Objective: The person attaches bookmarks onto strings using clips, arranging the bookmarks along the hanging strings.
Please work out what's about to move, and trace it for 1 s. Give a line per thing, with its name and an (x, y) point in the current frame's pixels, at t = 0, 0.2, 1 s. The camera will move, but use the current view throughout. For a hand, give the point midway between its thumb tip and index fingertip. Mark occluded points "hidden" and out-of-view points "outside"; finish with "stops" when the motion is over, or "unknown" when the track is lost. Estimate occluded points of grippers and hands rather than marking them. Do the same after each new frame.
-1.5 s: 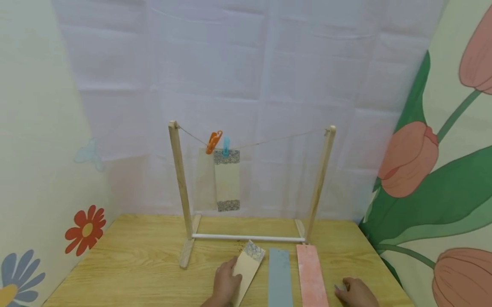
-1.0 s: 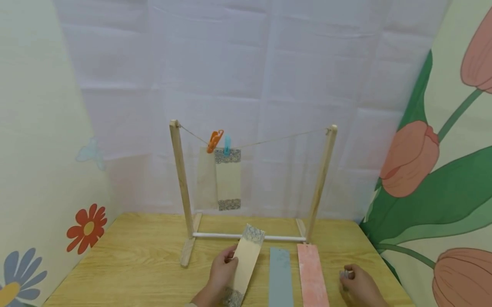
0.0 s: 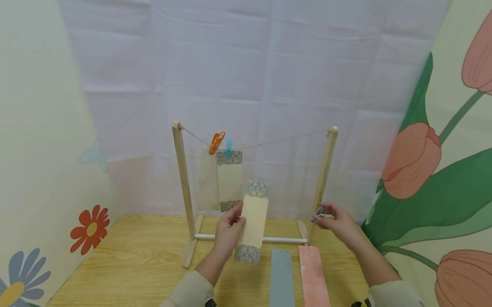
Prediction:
tan bookmark with patterned ends: (254, 222) (253, 216) (255, 188)
gray clip: (317, 214) (312, 206) (292, 161)
left hand: (235, 210) (236, 204) (236, 180)
right hand: (309, 212) (304, 201) (286, 153)

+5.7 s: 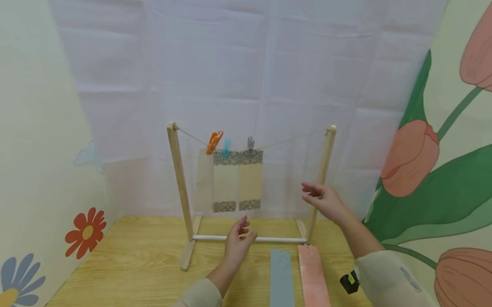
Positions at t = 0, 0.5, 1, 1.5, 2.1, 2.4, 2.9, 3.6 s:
left hand: (244, 225) (255, 249) (263, 264) (268, 273) (272, 280) (268, 282) (267, 284) (263, 278)
right hand: (294, 190) (306, 216) (314, 241) (325, 264) (327, 291) (329, 303) outside outside

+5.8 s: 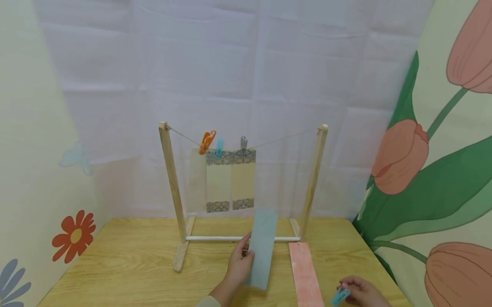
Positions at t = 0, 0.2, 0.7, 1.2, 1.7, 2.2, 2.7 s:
blue-green bookmark: (263, 249) (264, 237) (267, 211) (267, 196) (266, 189) (266, 185) hidden
light blue clip: (341, 297) (343, 283) (330, 251) (319, 225) (302, 194) (297, 173) hidden
left hand: (245, 241) (246, 230) (247, 207) (248, 193) (246, 187) (246, 183) unknown
right hand: (330, 285) (327, 272) (315, 238) (301, 210) (294, 184) (290, 166) unknown

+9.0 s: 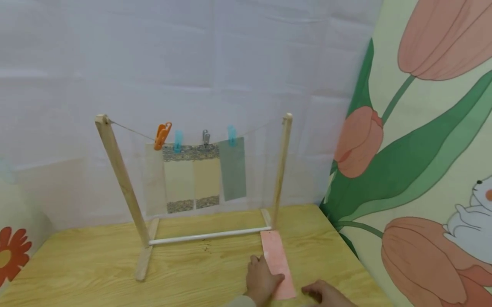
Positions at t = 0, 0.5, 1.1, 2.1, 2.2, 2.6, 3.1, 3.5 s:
pink bookmark: (278, 263) (274, 263) (270, 257) (259, 191) (260, 187) (260, 175) (258, 171) hidden
gray clip: hidden (309, 304) (311, 290) (300, 208) (297, 196) (287, 150) (279, 126) hidden
left hand: (266, 269) (260, 269) (251, 259) (240, 199) (241, 195) (240, 184) (239, 181) unknown
right hand: (295, 299) (299, 303) (302, 292) (294, 204) (292, 192) (283, 149) (273, 121) unknown

